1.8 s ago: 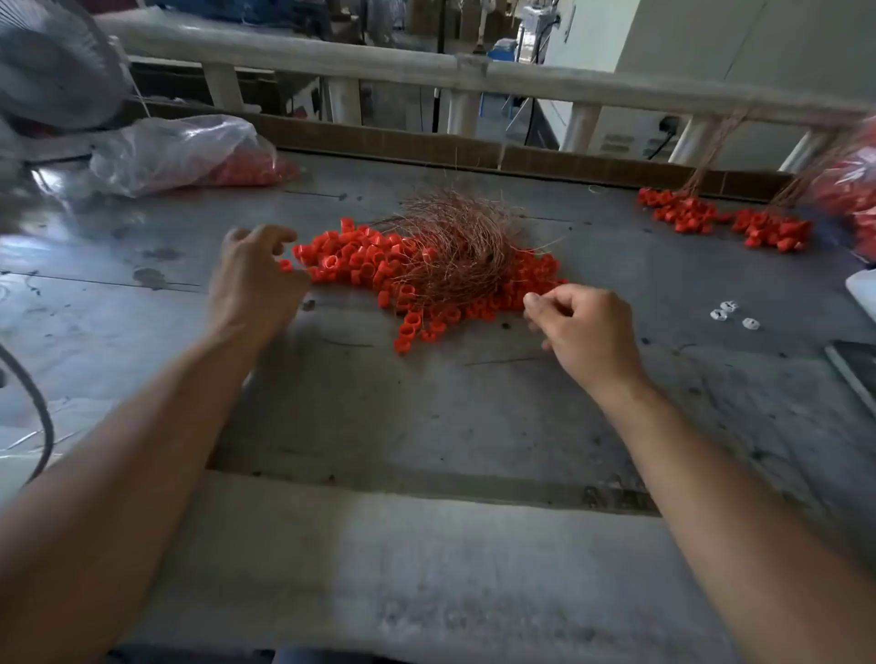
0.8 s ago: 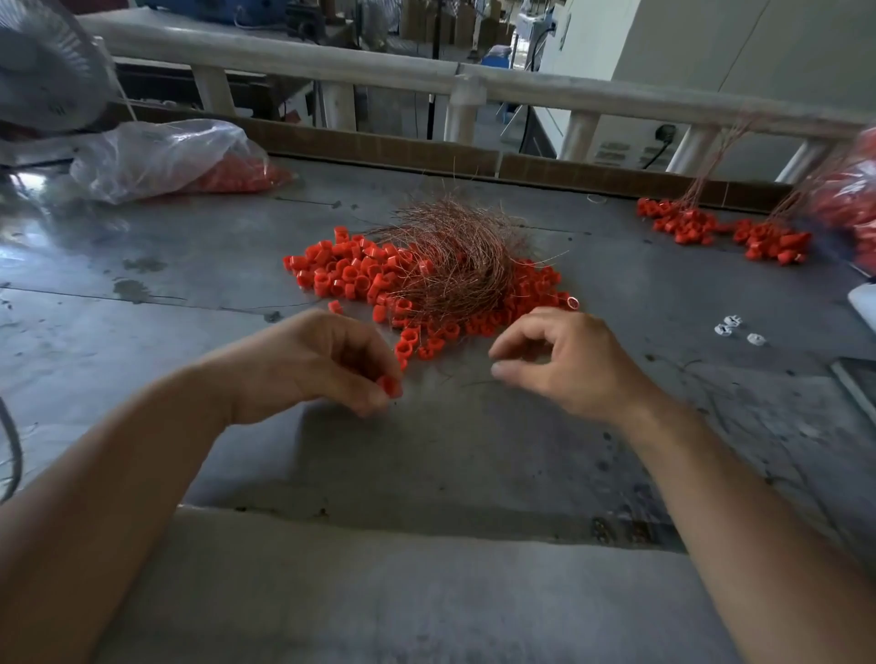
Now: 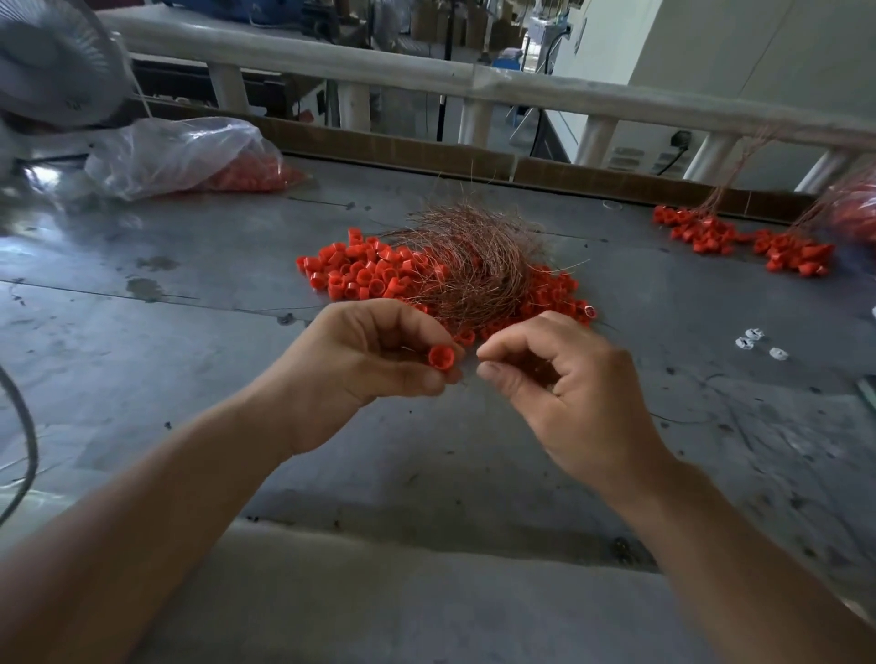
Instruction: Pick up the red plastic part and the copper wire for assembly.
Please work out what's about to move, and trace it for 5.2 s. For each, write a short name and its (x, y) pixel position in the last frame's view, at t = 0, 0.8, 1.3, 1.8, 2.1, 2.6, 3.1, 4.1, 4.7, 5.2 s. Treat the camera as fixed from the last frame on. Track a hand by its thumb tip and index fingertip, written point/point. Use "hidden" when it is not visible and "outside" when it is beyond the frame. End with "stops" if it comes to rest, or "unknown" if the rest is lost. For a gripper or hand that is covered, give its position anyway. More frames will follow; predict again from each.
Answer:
red plastic cap: (441, 357) (451, 357) (459, 363) (470, 361) (468, 360) (468, 366) (471, 364) (475, 381) (473, 378) (468, 375)
thin copper wire: (469, 356) (468, 364) (480, 379) (490, 373) (489, 371) (489, 379) (494, 382) (510, 430) (499, 433) (493, 428)
left hand: (443, 402)/(456, 360) (473, 403)/(471, 356) (464, 404)/(479, 360) (451, 384)/(487, 344) (450, 382)/(483, 346) (450, 385)/(479, 353) (457, 384)/(490, 350) (461, 403)/(495, 383) (460, 397)/(493, 374) (459, 394)/(480, 373)
right hand: (478, 360)/(474, 357) (471, 367)/(458, 362) (468, 377)/(489, 354) (481, 372)/(501, 347) (481, 371)/(500, 348) (478, 378)/(502, 357) (468, 392)/(501, 361) (562, 341)/(565, 321) (499, 387)/(497, 351) (493, 381)/(485, 344)

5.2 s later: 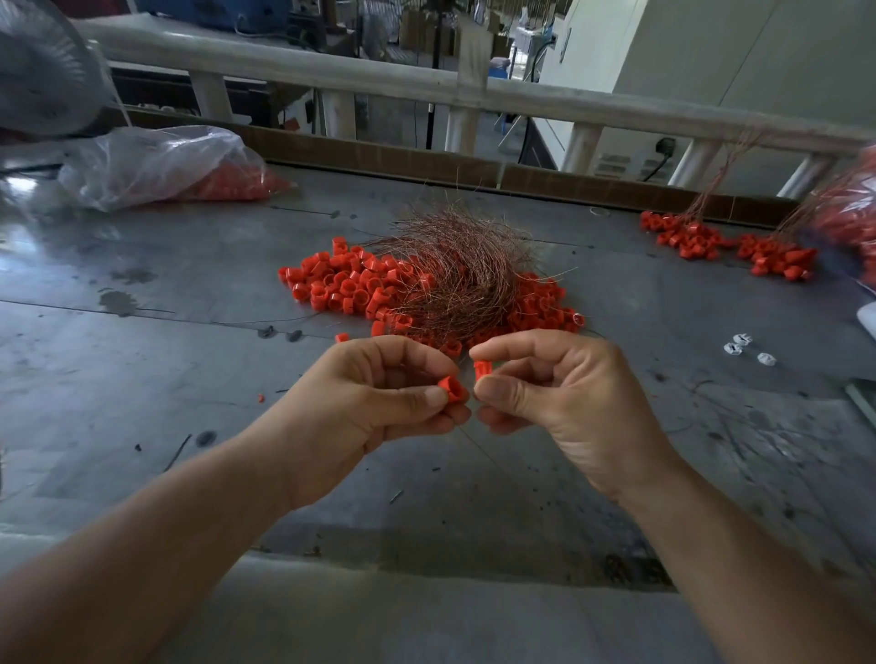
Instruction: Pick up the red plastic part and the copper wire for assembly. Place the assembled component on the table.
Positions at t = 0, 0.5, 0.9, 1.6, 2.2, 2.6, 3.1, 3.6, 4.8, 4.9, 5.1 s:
red plastic cap: (452, 390) (448, 383) (449, 387) (450, 395) (457, 398) (459, 403) (460, 403) (469, 403) (418, 374) (418, 371) (412, 382)
thin copper wire: (478, 446) (475, 441) (473, 444) hidden hidden hidden hidden hidden (496, 427) (505, 447) (471, 393)
small red plastic insert: (483, 370) (463, 378) (456, 385) (455, 395) (461, 398) (463, 403) (465, 403) hidden hidden hidden hidden
left hand: (443, 410)/(464, 388) (444, 405)/(470, 383) (449, 408)/(475, 382) (445, 419)/(471, 391) (445, 420)/(473, 397) (451, 426)/(481, 402) (449, 427)/(480, 405) (504, 442)/(491, 346) (430, 374)/(453, 334) (423, 373)/(453, 336) (431, 398)/(452, 335)
right hand: (477, 396)/(468, 357) (455, 394)/(449, 362) (442, 400)/(444, 370) (444, 409)/(447, 382) (443, 414)/(450, 386) (455, 421)/(454, 392) (446, 423)/(456, 389) (447, 409)/(446, 402) (456, 382)/(445, 392) (455, 398)/(446, 405) (455, 396)/(463, 398)

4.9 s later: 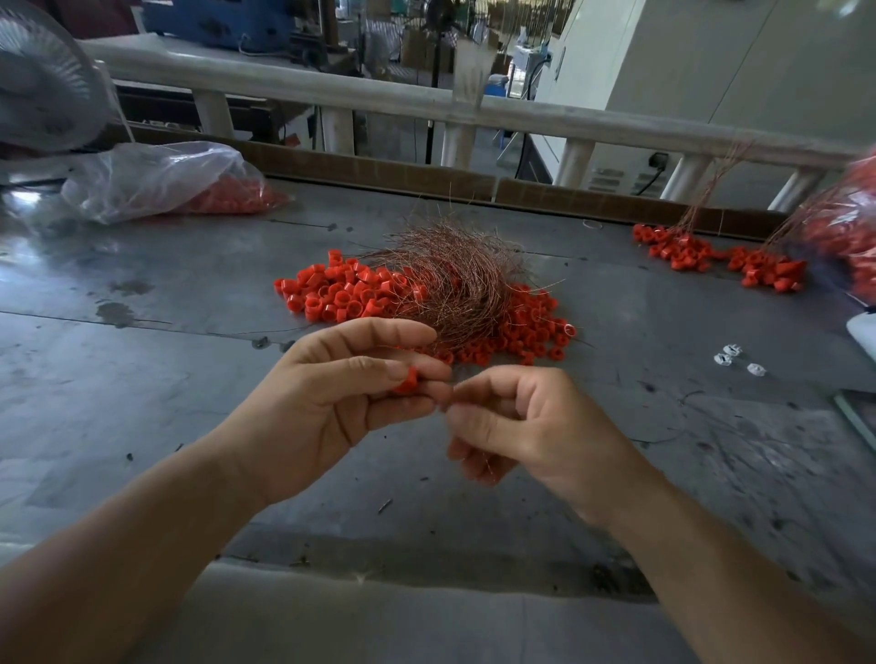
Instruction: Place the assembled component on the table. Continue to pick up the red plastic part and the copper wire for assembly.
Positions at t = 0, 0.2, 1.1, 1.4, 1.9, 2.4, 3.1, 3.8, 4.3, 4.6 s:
red plastic cap: (405, 381) (399, 392) (376, 530) stops
red plastic cap: hidden hidden (336, 352) hidden hidden hidden (431, 388) (428, 382) (420, 360) (434, 368)
thin copper wire: (482, 455) (450, 402) (434, 490) (480, 480) stops
thin copper wire: hidden hidden hidden hidden (506, 327) (489, 341) (454, 370) (470, 366) (478, 354) (463, 368)
left hand: (410, 382)/(439, 346) (415, 407)/(437, 346) (344, 346)/(342, 324) (380, 346)/(390, 332) (404, 377)/(419, 360) (448, 436)/(472, 416) (442, 409)/(460, 361) (445, 402)/(453, 367) (426, 372)/(441, 343) (424, 412)/(457, 351)
right hand: (441, 407)/(434, 414) (442, 406)/(449, 407) (421, 463)/(436, 465) (505, 363)/(509, 366) (513, 318)/(511, 314) (411, 395)/(414, 380) (467, 367)/(455, 365) (476, 366)/(475, 363) (477, 354)/(483, 361) (463, 369)/(467, 374)

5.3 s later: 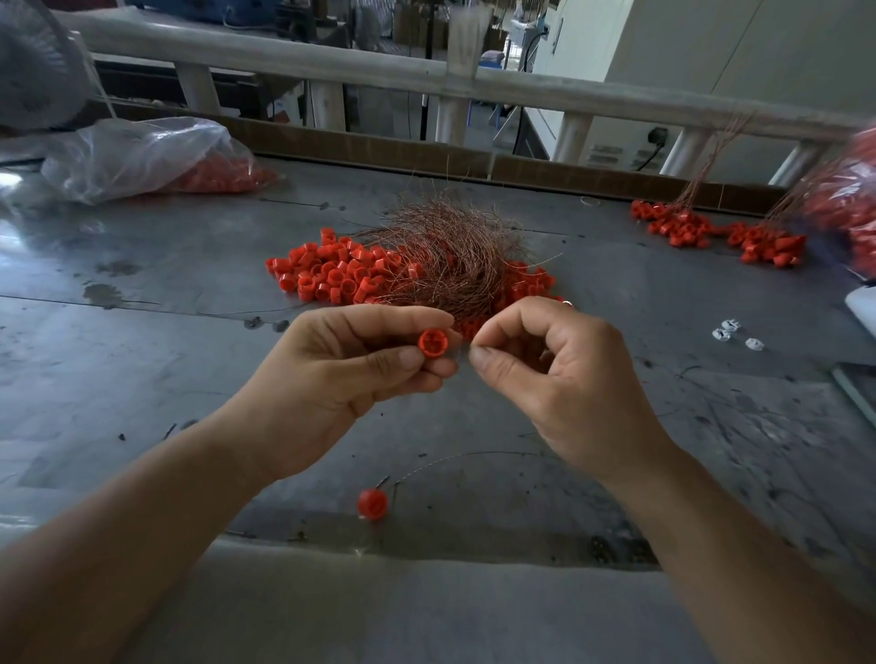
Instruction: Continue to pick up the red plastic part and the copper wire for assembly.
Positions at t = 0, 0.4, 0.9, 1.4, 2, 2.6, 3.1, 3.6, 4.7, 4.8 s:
red plastic cap: (433, 342) (437, 348) (437, 358) (444, 364) (443, 365) (438, 363) (436, 363) (438, 368) (448, 385) (448, 392)
thin copper wire: (463, 346) (461, 360) (501, 384) (517, 383) (536, 378) hidden hidden hidden (505, 379) (486, 435)
small red plastic insert: hidden hidden hidden hidden hidden (479, 335) (460, 354) (449, 367) (451, 384) (451, 391)
left hand: (418, 367)/(452, 324) (419, 372)/(454, 330) (424, 379)/(455, 342) (435, 386)/(458, 347) (433, 388)/(457, 350) (426, 389)/(461, 358) (430, 387)/(456, 365) (435, 392)/(463, 359) (442, 409)/(471, 374) (446, 411)/(464, 365)
right hand: (465, 350)/(468, 359) (452, 364)/(457, 369) (521, 324)/(521, 331) (523, 334)/(525, 332) (537, 306)/(546, 299) (478, 356)/(462, 324) (451, 369)/(443, 333) (435, 383)/(431, 346) (428, 401)/(429, 357) (426, 410)/(412, 357)

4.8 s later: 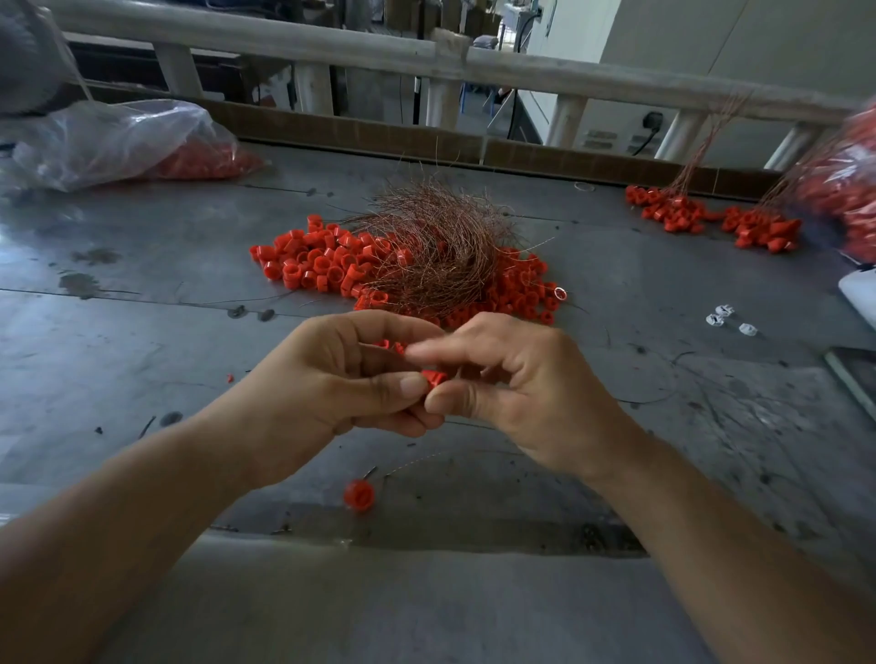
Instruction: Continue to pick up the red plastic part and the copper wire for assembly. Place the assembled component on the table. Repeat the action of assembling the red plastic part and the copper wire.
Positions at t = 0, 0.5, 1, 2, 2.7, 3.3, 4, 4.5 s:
red plastic cap: (433, 379) (442, 381) (410, 355) (374, 440) stops
red plastic cap: hidden hidden hidden (376, 350) (349, 359) (391, 370) (408, 350) (418, 348)
thin copper wire: (472, 423) (455, 402) (438, 380) (414, 461) (437, 461) stops
thin copper wire: hidden hidden hidden hidden hidden hidden (544, 241) (447, 335)
left hand: (432, 399)/(452, 352) (461, 407)/(465, 298) (422, 355)/(437, 299) (384, 362)/(380, 346) (375, 358)/(375, 351) (423, 380)/(424, 372) (413, 372)/(433, 334) (427, 380)/(449, 339)
right hand: (412, 398)/(398, 344) (421, 388)/(419, 388) (421, 403)/(423, 370) (415, 443)/(417, 438) (448, 392)/(454, 397) (450, 357)/(431, 311) (569, 232)/(561, 216) (457, 334)/(452, 331)

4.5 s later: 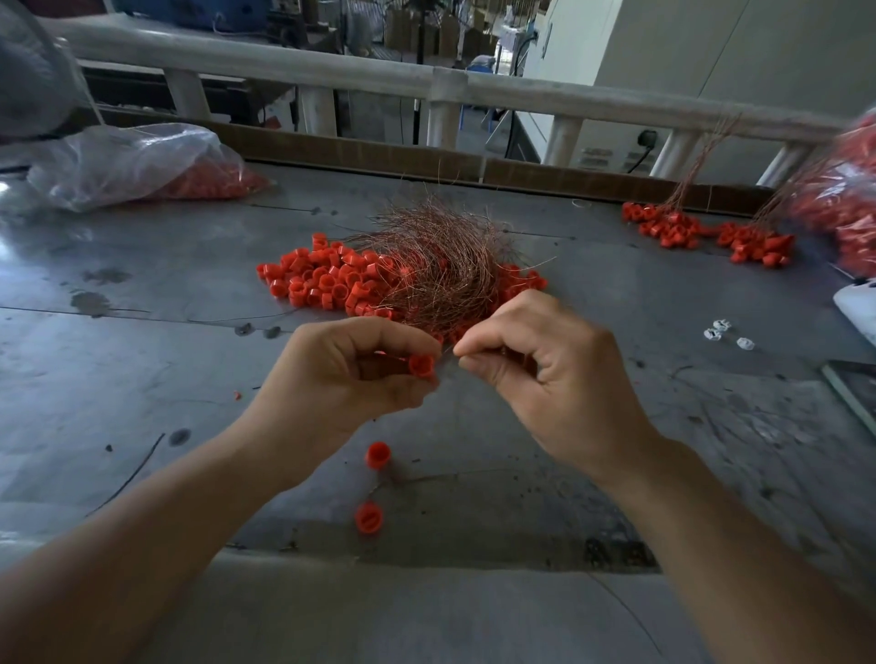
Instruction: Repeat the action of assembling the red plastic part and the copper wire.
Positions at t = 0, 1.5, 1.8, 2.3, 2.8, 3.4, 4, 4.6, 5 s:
red plastic cap: (422, 366) (437, 361) (437, 359) (439, 373) (449, 411) (446, 405) (436, 374) (427, 372) (431, 379)
thin copper wire: (449, 352) (460, 365) (462, 382) (485, 408) (504, 430) (506, 430) (473, 417) hidden hidden
small red plastic insert: (513, 346) (513, 346) (513, 346) (513, 346) (513, 346) (529, 343) (479, 350) (432, 373) (431, 380)
left hand: (430, 396)/(452, 356) (419, 388)/(458, 347) (419, 390)/(454, 351) (422, 396)/(456, 370) (449, 430)/(468, 413) (446, 428)/(465, 409) (425, 398)/(455, 378) (424, 394)/(450, 366) (426, 403)/(442, 380)
right hand: (459, 351)/(454, 348) (470, 364)/(448, 364) (452, 377)/(481, 346) (490, 341)/(497, 353) (541, 339)/(545, 348) (529, 320)/(524, 339) (483, 346)/(465, 335) (426, 384)/(428, 354) (426, 396)/(423, 365)

